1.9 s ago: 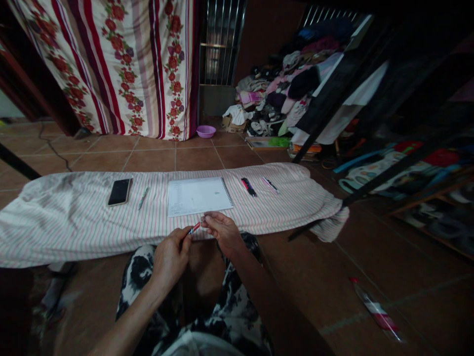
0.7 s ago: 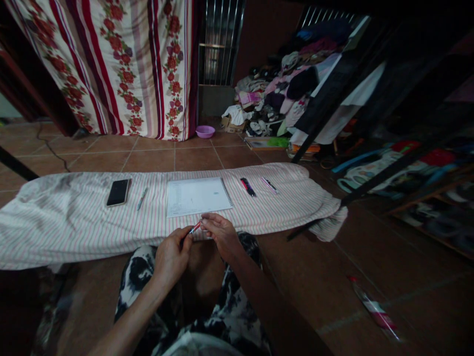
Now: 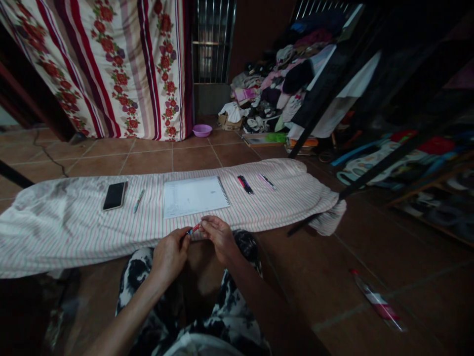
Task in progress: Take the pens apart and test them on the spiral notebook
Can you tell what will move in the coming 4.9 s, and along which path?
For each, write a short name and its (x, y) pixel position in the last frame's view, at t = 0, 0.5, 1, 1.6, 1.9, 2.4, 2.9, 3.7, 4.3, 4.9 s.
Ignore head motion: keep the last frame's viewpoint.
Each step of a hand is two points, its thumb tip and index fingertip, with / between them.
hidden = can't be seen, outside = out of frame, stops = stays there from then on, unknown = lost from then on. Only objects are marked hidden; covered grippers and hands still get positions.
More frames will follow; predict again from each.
left hand: (187, 236)/(190, 228) (187, 237)/(191, 229) (188, 243)/(195, 230) (195, 234)/(195, 230) (194, 236)/(195, 234) (194, 236)/(198, 235) (193, 237)/(196, 236) (194, 236)/(197, 234) (192, 233)/(195, 232) (193, 232)/(196, 230)

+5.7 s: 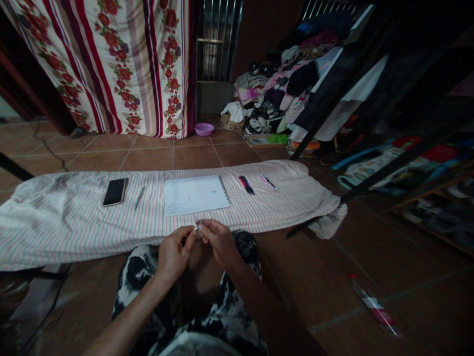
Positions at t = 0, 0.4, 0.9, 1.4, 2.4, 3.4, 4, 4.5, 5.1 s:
red and blue pen: (190, 233) (190, 233) (189, 234) (189, 233) (181, 229) (183, 224) (183, 226) (185, 224) (188, 226)
small silver pen tip: (213, 192) (213, 192) (213, 192) (213, 192) (213, 192) (214, 192) (211, 195) (207, 198) (202, 206)
left hand: (194, 232)/(197, 230) (194, 232)/(197, 230) (194, 232)/(197, 229) (194, 232)/(197, 230) (187, 226)/(188, 227) (188, 220)/(190, 222) (188, 221)/(191, 223) (192, 221)/(194, 222) (194, 221)/(197, 223)
right hand: (199, 226)/(197, 224) (198, 225)/(195, 220) (198, 225)/(195, 222) (198, 225)/(195, 222) (218, 202)/(216, 200) (216, 194)/(214, 193) (213, 198)/(210, 197) (209, 198)/(207, 198) (205, 205)/(202, 205)

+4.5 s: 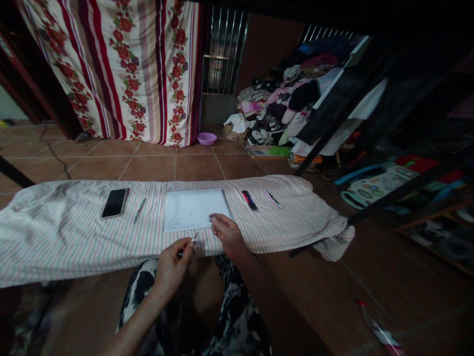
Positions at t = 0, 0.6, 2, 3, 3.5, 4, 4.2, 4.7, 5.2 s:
small silver pen tip: (210, 219) (205, 231) (199, 238) (200, 240) (200, 244) stops
left hand: (193, 244)/(195, 243) (196, 245)/(198, 245) (196, 245)/(199, 243) (196, 245)/(201, 243) (197, 246)/(202, 245) (197, 247)/(202, 244) (197, 246)/(202, 243) (199, 246)/(204, 243) (201, 248)/(205, 241)
right hand: (212, 219)/(210, 218) (208, 228)/(205, 226) (202, 236)/(200, 232) (201, 239)/(201, 234) (202, 238)/(204, 239) (202, 238)/(206, 242) (203, 238)/(203, 236) (203, 241)/(200, 237) (205, 242)/(203, 238)

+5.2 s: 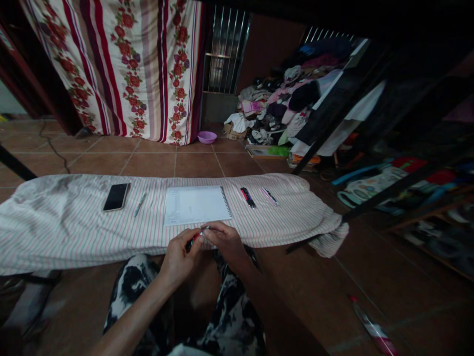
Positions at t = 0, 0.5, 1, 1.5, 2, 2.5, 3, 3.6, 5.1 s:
red and blue pen: (195, 237) (194, 239) (193, 240) (191, 240) (192, 241) (192, 244) (191, 243) (192, 240) (189, 249)
left hand: (201, 238)/(204, 232) (199, 240)/(199, 222) (201, 240)/(204, 227) (198, 240)/(200, 227) (199, 241)/(200, 233) (201, 243)/(204, 235) (201, 241)/(201, 235) (198, 240)/(199, 233) (196, 251)/(196, 244)
right hand: (205, 232)/(203, 229) (204, 232)/(202, 230) (201, 232)/(206, 231) (204, 229)/(200, 226) (201, 232)/(204, 232) (201, 232)/(205, 235) (197, 235)/(200, 228) (202, 233)/(199, 229) (196, 241)/(198, 240)

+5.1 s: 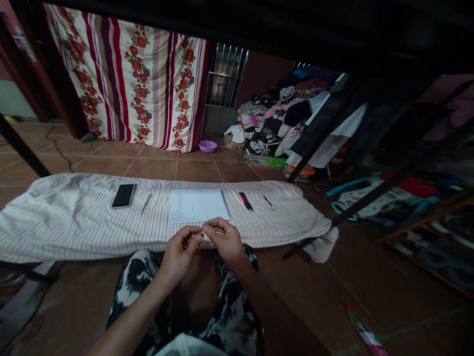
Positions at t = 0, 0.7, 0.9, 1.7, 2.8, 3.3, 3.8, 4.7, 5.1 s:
red and blue pen: (197, 235) (205, 229) (204, 219) (199, 196) (189, 195) stops
small silver pen tip: hidden hidden hidden (208, 194) (201, 195) stops
left hand: (203, 236)/(203, 233) (213, 228)/(211, 226) (210, 219)/(209, 217) (195, 200)/(192, 199) (198, 194)/(196, 195) (193, 196)/(192, 194) stops
right hand: (203, 227)/(204, 229) (213, 220)/(212, 222) (211, 212)/(211, 214) (210, 189)/(209, 193) (203, 191)/(202, 197) (204, 189)/(200, 191) (201, 195)/(200, 195) stops

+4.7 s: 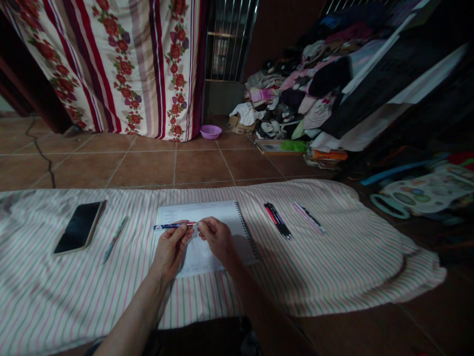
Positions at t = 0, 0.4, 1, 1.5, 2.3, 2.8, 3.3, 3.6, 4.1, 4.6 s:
right hand: (200, 223)/(198, 228) (200, 225)/(198, 222) (200, 226)/(198, 221) (199, 226)/(199, 217) (199, 225)/(198, 224) (200, 225)/(198, 219) (201, 223)/(199, 225) (201, 225)/(198, 222) (200, 225)/(199, 219) (200, 225)/(198, 223)

